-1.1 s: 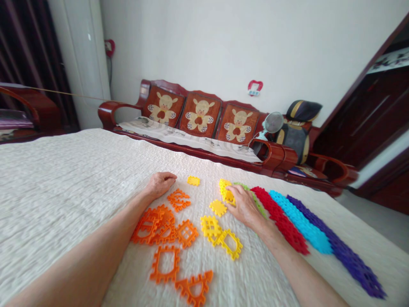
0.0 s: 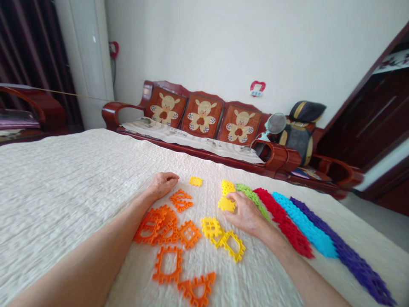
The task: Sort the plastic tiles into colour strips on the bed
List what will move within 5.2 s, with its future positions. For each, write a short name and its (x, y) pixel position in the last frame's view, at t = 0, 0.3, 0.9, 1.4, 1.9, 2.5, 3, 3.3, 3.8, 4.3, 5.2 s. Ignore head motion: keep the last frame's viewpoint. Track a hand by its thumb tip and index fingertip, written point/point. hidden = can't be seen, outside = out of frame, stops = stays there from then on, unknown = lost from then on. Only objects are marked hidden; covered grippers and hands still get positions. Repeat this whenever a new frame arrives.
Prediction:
yellow four-pane window tile: (211, 227) (211, 227) (210, 227) (235, 214) (235, 222) (234, 205) (234, 209) (234, 209) (234, 209) hidden hidden
yellow square frame tile: (217, 238) (217, 238) (217, 238) (217, 238) (217, 238) (217, 238) (214, 234) (211, 223) (213, 219) (218, 217) (233, 208)
right hand: (228, 211)/(226, 199) (235, 207)/(232, 193) (217, 236)/(204, 219) (243, 222)/(225, 208) (236, 227)/(240, 222) (235, 210)/(234, 203) (223, 245)/(205, 226) (216, 236)/(202, 213) (213, 226)/(203, 212) (226, 224)/(217, 210) (236, 215)/(226, 197)

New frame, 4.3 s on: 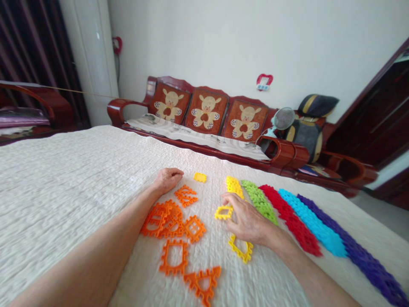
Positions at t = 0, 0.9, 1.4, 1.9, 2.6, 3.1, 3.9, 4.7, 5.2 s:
yellow square frame tile: (224, 212) (239, 204) (239, 208) hidden hidden hidden hidden hidden hidden
yellow square frame tile: (241, 246) (241, 246) (241, 246) (243, 221) (225, 218) (229, 226) hidden hidden hidden
solid yellow square tile: (201, 177) (201, 177) (201, 177) (201, 177) (201, 177) (201, 177) (201, 177) (229, 214) (247, 243)
left hand: (181, 176)/(184, 176) (180, 176)/(183, 175) (181, 176)/(184, 175) (180, 176)/(183, 176) (181, 176)/(184, 176) (180, 176)/(183, 176) (180, 176)/(184, 175) (180, 175)/(182, 174) (143, 188)/(147, 183)
right hand: (232, 220)/(222, 206) (242, 211)/(231, 193) (243, 219)/(238, 210) (243, 234)/(236, 217) (230, 226)/(221, 210) (236, 234)/(227, 227) (219, 200)/(211, 192) (237, 218)/(226, 201) (245, 237)/(252, 219)

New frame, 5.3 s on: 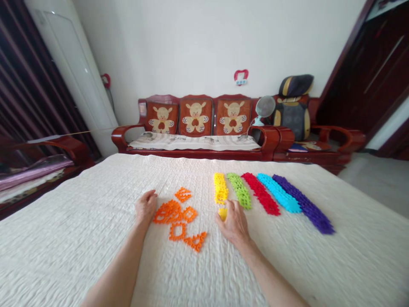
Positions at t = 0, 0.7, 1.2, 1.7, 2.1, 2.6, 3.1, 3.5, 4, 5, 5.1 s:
solid yellow square tile: (222, 213) (220, 203) stops
orange square frame tile: (178, 230) (178, 230) (178, 230) (178, 230) (178, 230) (178, 230) (182, 277) (197, 261) (213, 244) stops
orange four-pane window tile: (189, 214) (189, 214) (189, 214) (189, 214) (187, 223) hidden hidden hidden hidden hidden hidden
orange triangle tile with round hole: (196, 240) (196, 240) (196, 240) (196, 240) (193, 243) (227, 250) (251, 247) (250, 234) (251, 235) (255, 243) (255, 244)
orange tile with large square opening: (162, 213) (162, 213) (162, 213) (170, 214) (171, 234) (204, 257) (232, 264) stops
orange triangle tile: (182, 193) (182, 193) (182, 193) (183, 191) (186, 206) (214, 218) (227, 220) stops
orange triangle tile: (185, 198) (185, 198) (185, 198) (187, 195) (199, 201) (217, 212) (240, 224) stops
left hand: (154, 196)/(155, 192) (158, 196)/(160, 193) (159, 196)/(162, 194) (184, 197)/(185, 188) (185, 209)/(190, 205) (212, 224)/(215, 219) (201, 261)/(198, 232) (200, 244)/(199, 231) (209, 225)/(212, 219) (199, 199)/(202, 195) (200, 199)/(203, 196)
right hand: (220, 213)/(224, 203) (220, 205)/(218, 195) (221, 206)/(219, 197) (203, 225)/(201, 205) (188, 255)/(187, 216) (224, 256)/(218, 235) (251, 257)/(249, 234) (252, 242)/(253, 226) (254, 245)/(253, 224) (256, 245)/(250, 230) (256, 245)/(249, 230)

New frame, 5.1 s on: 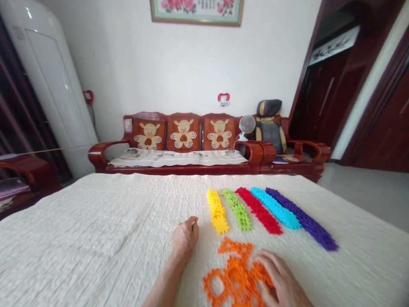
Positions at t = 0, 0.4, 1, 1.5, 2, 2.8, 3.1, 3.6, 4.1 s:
orange square frame tile: (217, 287) (217, 287) (217, 287) (217, 287) (217, 287) (217, 287) (179, 297) stops
orange triangle tile with round hole: (261, 275) (264, 262) (273, 254) (271, 256) (269, 257) (244, 284) (217, 281) (214, 243) (218, 250)
orange square tile with rounded opening: (236, 275) (236, 275) (236, 275) (236, 275) (236, 275) (229, 283) (200, 277) (179, 265) (179, 265)
orange triangle tile: (227, 246) (227, 246) (227, 246) (227, 246) (227, 246) (220, 249) (196, 255) (174, 244) (174, 244)
left hand: (193, 223)/(196, 219) (194, 225)/(196, 221) (194, 225)/(195, 222) (194, 225)/(196, 221) (194, 224)/(197, 221) (185, 216)/(187, 211) (178, 214)/(178, 208) stops
right hand: (263, 277)/(253, 257) (266, 267)/(256, 249) (277, 262)/(267, 241) (273, 263)/(265, 241) (273, 265)/(262, 243) outside/(226, 254) (208, 306)/(202, 253) (208, 248)/(208, 229) (218, 261)/(202, 246)

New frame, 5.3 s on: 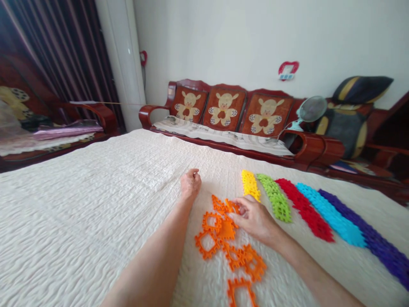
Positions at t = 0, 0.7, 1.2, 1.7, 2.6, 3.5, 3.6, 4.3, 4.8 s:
orange triangle tile with round hole: (233, 207) (225, 191) (234, 189) (226, 195) stops
orange triangle tile: (228, 214) (228, 214) (228, 214) (228, 214) (226, 211) (226, 193) (226, 193) (223, 194) (223, 194)
orange triangle tile: (234, 257) (234, 257) (234, 257) (234, 257) (234, 257) (234, 257) (234, 257) (234, 256) (226, 242)
right hand: (233, 213)/(231, 203) (225, 194)/(225, 200) (232, 190)/(230, 189) (226, 199)/(221, 187) (224, 214)/(228, 209) (225, 193)/(221, 191) (225, 194)/(221, 191) (244, 259)/(228, 253) (237, 240)/(233, 248)

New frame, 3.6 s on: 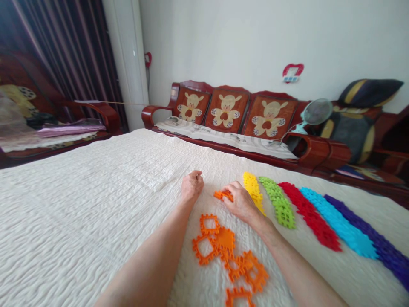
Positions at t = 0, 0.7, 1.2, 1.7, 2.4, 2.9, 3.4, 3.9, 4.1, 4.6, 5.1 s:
orange triangle tile with round hole: (224, 198) (224, 198) (224, 198) (224, 198) (224, 198) (222, 196) (227, 181) (229, 174) (233, 177) (234, 176) (228, 175)
orange triangle tile: (218, 195) (218, 195) (218, 195) (218, 195) (218, 195) (220, 195) (226, 181) (228, 174) (231, 177) (233, 176) (228, 175)
orange triangle tile: (227, 195) (224, 197) (224, 197) (224, 197) (224, 197) (223, 195) (227, 181) (229, 174) (233, 176) (234, 176) (228, 174)
orange triangle tile: (234, 266) (235, 263) (226, 248) (231, 213) (232, 209) (224, 195) (228, 181) (230, 173) (233, 177) (235, 176) (228, 174)
right hand: (226, 197)/(222, 194) (245, 267)/(228, 260) (237, 246)/(233, 255) (234, 218)/(232, 206) (233, 212)/(231, 201) (222, 200)/(224, 184) (229, 187)/(228, 185) (230, 180)/(229, 174) (237, 175)/(233, 164) (215, 239)/(207, 203) (230, 181)/(227, 173)

